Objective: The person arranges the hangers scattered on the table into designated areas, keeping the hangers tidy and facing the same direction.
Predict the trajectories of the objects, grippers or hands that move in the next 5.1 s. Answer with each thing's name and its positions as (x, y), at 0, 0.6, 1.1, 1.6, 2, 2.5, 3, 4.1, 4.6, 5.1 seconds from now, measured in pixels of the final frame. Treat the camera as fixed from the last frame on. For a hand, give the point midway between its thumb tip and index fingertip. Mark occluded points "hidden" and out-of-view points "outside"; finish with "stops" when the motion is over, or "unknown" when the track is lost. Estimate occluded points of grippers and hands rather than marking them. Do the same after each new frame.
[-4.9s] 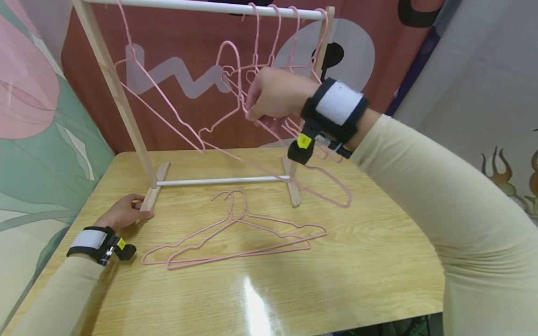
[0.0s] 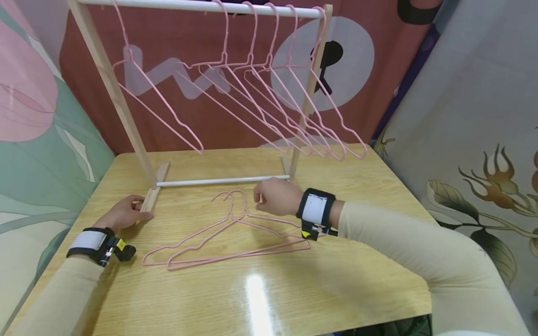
pink wire hanger: (245, 236) (245, 236) (245, 236) (247, 234) (246, 233) (243, 231) (241, 229) (244, 198) (249, 167) (246, 128)
right hand: (259, 206) (259, 214) (258, 218) (258, 215) (261, 211) (259, 207) (256, 207) (256, 179) (262, 147) (254, 108)

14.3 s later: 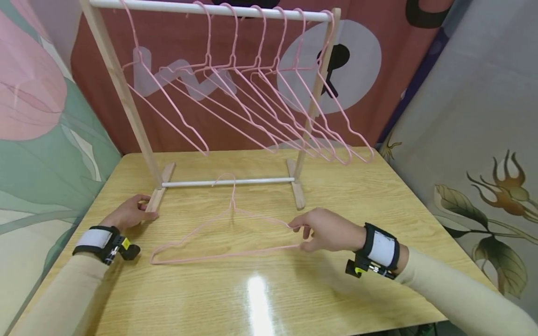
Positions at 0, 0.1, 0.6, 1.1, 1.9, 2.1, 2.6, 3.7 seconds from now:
pink wire hanger: (233, 234) (233, 232) (238, 198) (242, 158) (224, 86) (218, 74) (208, 87) (203, 96)
right hand: (297, 238) (300, 233) (307, 207) (313, 177) (291, 107) (281, 97) (261, 100) (251, 126)

